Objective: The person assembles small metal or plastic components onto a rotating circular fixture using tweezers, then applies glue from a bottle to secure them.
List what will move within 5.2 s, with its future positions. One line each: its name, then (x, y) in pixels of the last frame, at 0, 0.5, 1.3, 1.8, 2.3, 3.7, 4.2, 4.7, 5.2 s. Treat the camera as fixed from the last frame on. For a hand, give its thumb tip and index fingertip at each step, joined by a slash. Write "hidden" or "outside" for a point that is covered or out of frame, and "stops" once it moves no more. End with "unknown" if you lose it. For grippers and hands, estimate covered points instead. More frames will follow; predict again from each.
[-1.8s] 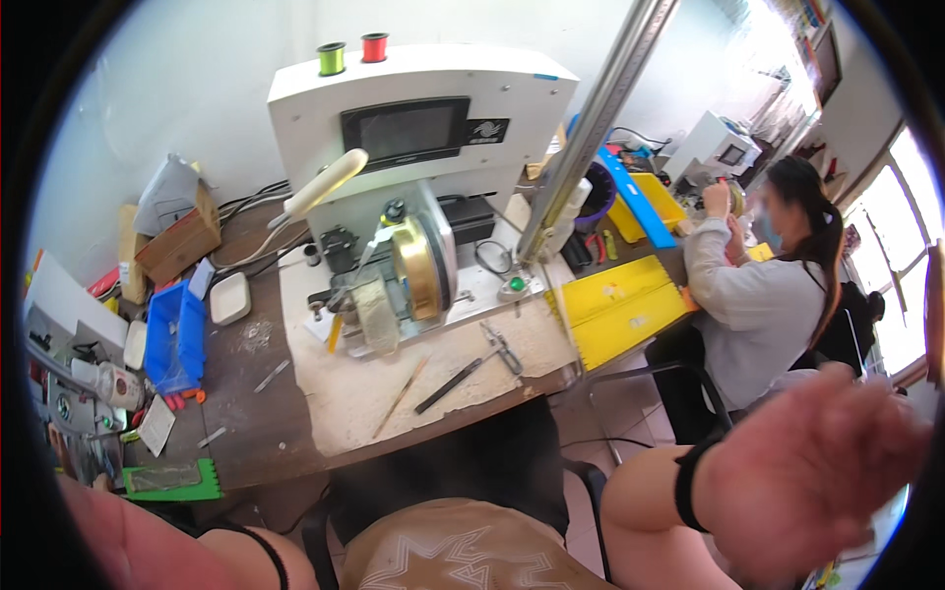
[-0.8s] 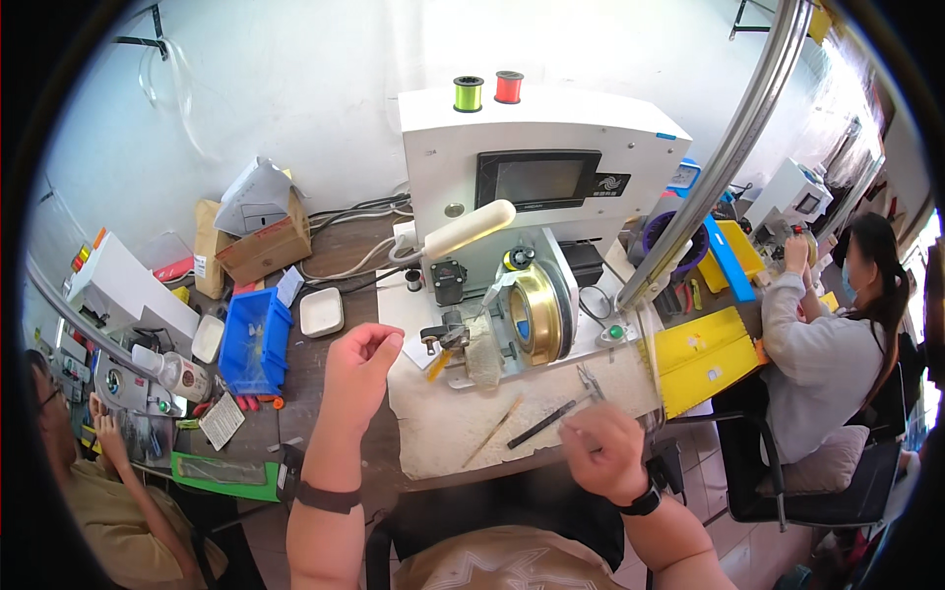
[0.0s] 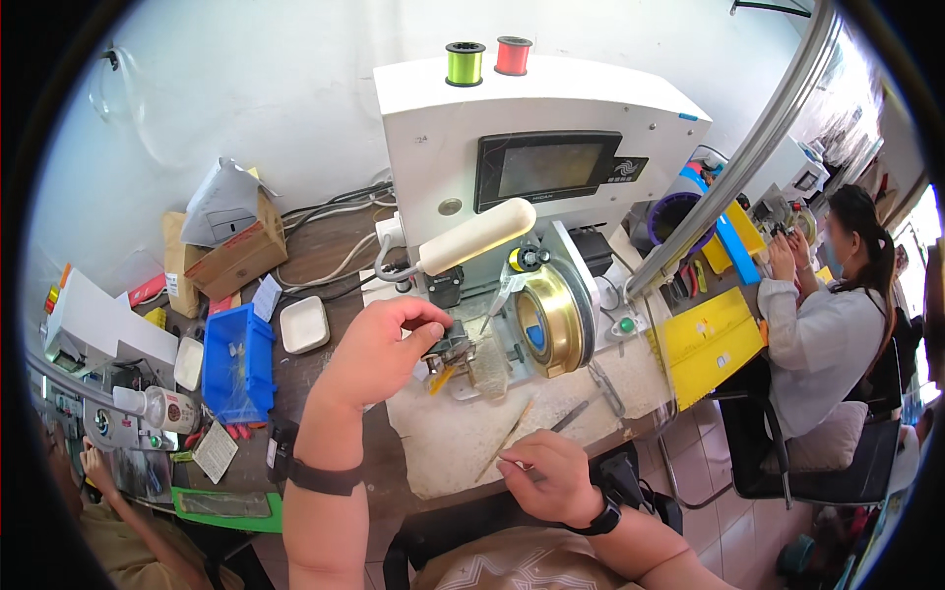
left hand: (438, 329)/(444, 323) (451, 345)/(454, 341) (463, 370)/(459, 365) (446, 372)/(439, 354) (455, 368)/(455, 363) (446, 325)/(447, 315) (465, 341)/(468, 327) (475, 376)/(467, 369) (466, 382)/(472, 380)
right hand: (505, 465)/(506, 454) (499, 455)/(499, 444) (493, 351)/(476, 362) (498, 364)/(487, 373) (496, 357)/(482, 365) (477, 329)/(470, 333) (463, 323)/(462, 316) (492, 364)/(490, 372) (555, 416)/(557, 410)

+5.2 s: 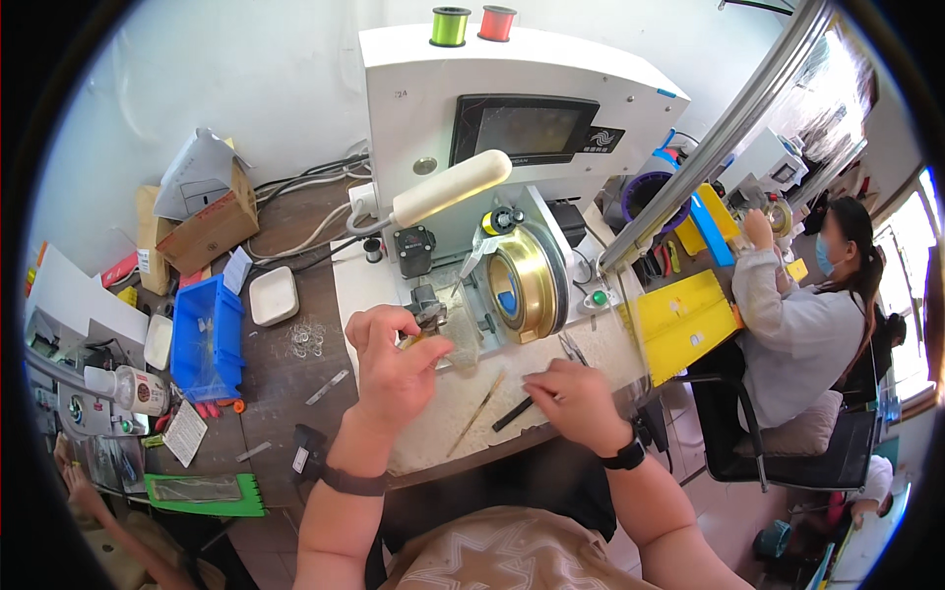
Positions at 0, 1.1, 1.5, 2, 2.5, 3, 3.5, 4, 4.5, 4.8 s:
thin wooden swab stick: (477, 413) (497, 368) (493, 376) (513, 379) (502, 377) (480, 410) stops
metal thread snips: (573, 351) (573, 351) (573, 351) (573, 351) (573, 351) (573, 351) (580, 357) (612, 355) (603, 375) (607, 375)
left hand: (438, 352)/(444, 349) (416, 354)/(432, 348) (415, 354)/(433, 349) (415, 354)/(433, 348) (416, 354)/(432, 348) (412, 349)/(424, 343) (414, 345)/(426, 339) (416, 349)/(424, 344) (428, 354)/(428, 351) (428, 341)/(418, 339)
right hand: (529, 389)/(530, 383) (486, 358)/(485, 341) (484, 363)/(483, 345) (514, 394)/(510, 370) (496, 381)/(491, 357) (512, 411)/(508, 389) (580, 377)/(589, 363) (598, 372)/(607, 371) (600, 389)/(605, 389) (605, 382)/(605, 377)

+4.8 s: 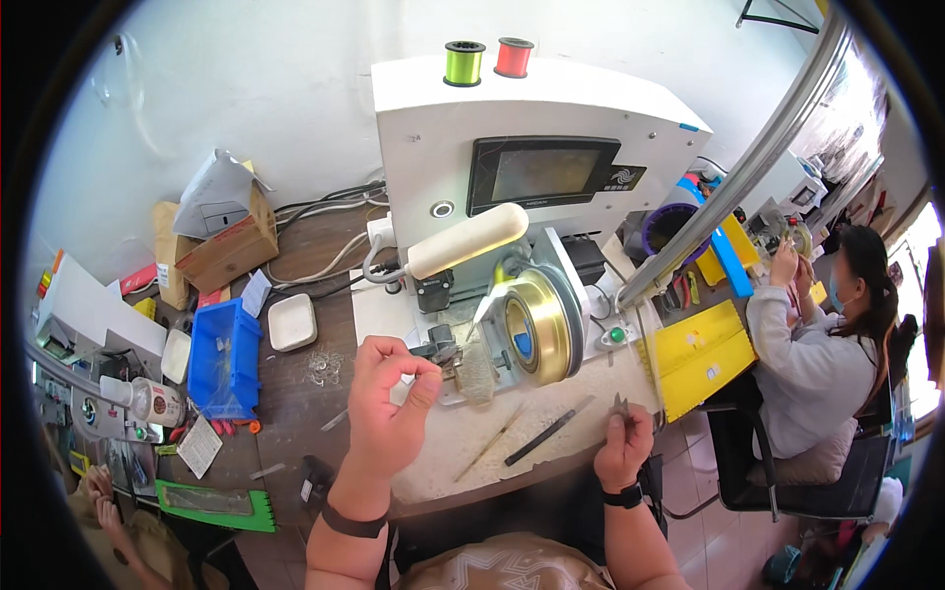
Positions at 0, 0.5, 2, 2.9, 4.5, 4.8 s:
metal thread snips: (620, 412) (628, 402) (659, 389) (604, 395) (607, 408) (607, 408)
left hand: (442, 379)/(432, 376) (399, 357)/(394, 361) unknown
right hand: (618, 416)/(619, 411) (621, 414)/(630, 396) (650, 397)/(657, 381) (595, 406)/(597, 403) (683, 295)/(679, 299) (684, 352)/(686, 351)

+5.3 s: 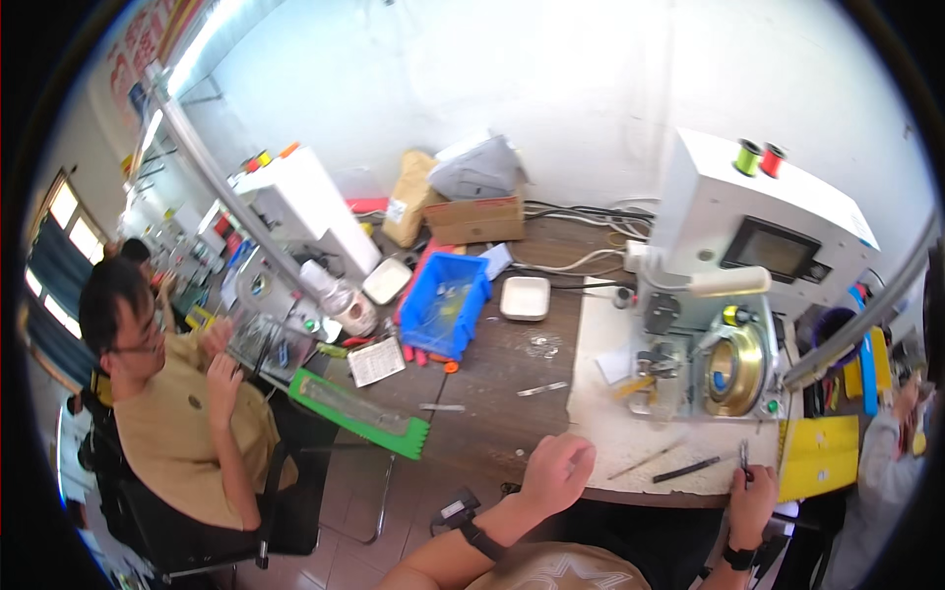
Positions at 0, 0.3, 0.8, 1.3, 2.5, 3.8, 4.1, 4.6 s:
metal thread snips: (744, 462) (755, 460) (767, 468) (769, 474) (700, 493) (674, 402) (676, 400) (679, 423)
left hand: (594, 451)/(590, 451) (581, 416)/(579, 416) (606, 345)/(602, 344) (637, 331)/(631, 324) (642, 332)/(638, 335) (661, 365)/(660, 361) (653, 376)/(655, 374) (631, 383)/(632, 383)
right hand: (744, 475)/(750, 472) (755, 468)/(758, 470) (763, 477)/(761, 476) (766, 483)/(771, 476) (695, 495)/(699, 489) (661, 411)/(686, 386) (663, 408)/(686, 387) (665, 434)/(686, 413)

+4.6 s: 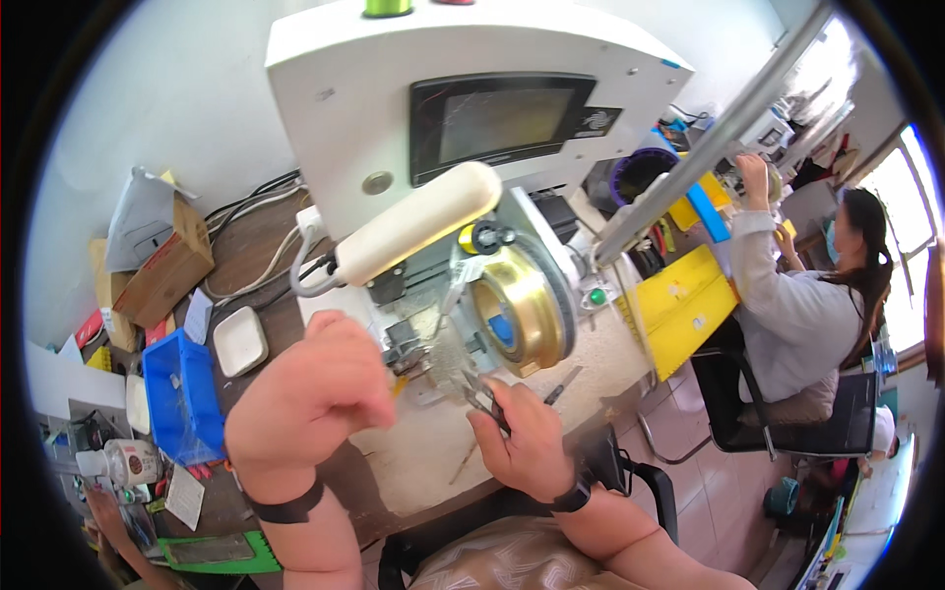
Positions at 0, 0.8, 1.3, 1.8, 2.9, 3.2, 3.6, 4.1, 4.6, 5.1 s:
metal thread snips: (483, 398) (584, 372) stops
left hand: (377, 418)/(373, 427) (157, 429)/(153, 417) (142, 388)/(139, 379) (122, 431)/(137, 419) (286, 503)/(262, 496) (324, 522)/(292, 521) (450, 544)/(427, 527) (482, 527)/(465, 544) (439, 519)/(440, 522) (354, 374)/(364, 371)
right hand: (474, 416)/(485, 380) (582, 487)/(577, 461) (623, 447)/(623, 422) (587, 454)/(587, 451) (435, 432)/(427, 409) (446, 441)/(437, 422) (492, 517)/(485, 506) (506, 525)/(494, 513) (476, 489)/(471, 480) (427, 329)/(417, 327)

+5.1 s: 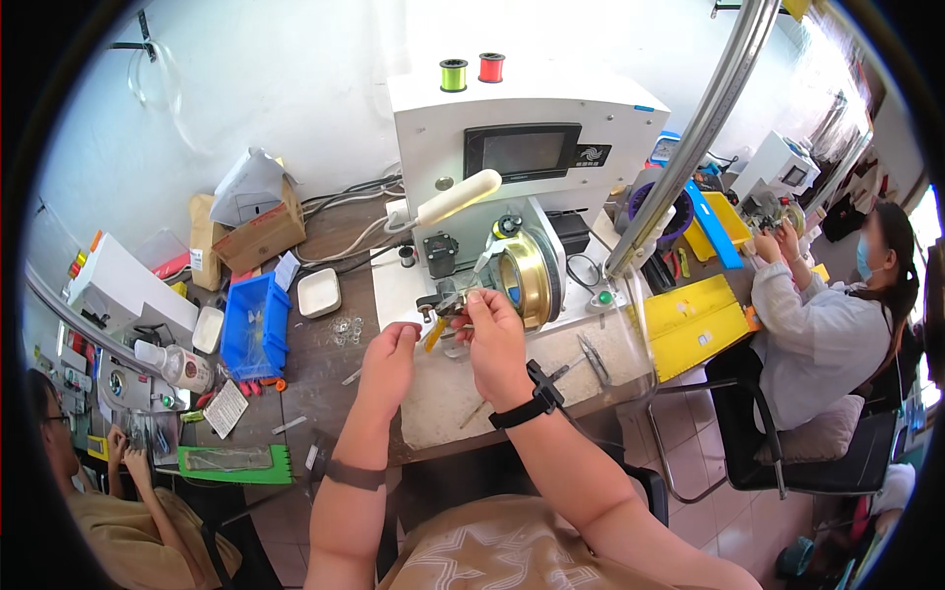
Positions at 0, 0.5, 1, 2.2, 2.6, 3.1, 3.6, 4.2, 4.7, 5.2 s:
small white glue bottle with teal tip: hidden hidden hidden hidden hidden (685, 214) (670, 342) (581, 366) stops
left hand: (410, 328)/(418, 331) (425, 323)/(423, 336) (454, 303)/(448, 299) (473, 355)/(471, 351) (478, 355)/(478, 352) (474, 355)/(476, 352) (480, 360)/(482, 357) stops
right hand: (471, 295)/(464, 295) (471, 292)/(466, 298) (472, 293)/(468, 298) (553, 387)/(540, 376) (677, 258)/(680, 255) (687, 207)/(689, 216) (701, 341)/(685, 319) (588, 380)/(597, 351) stops

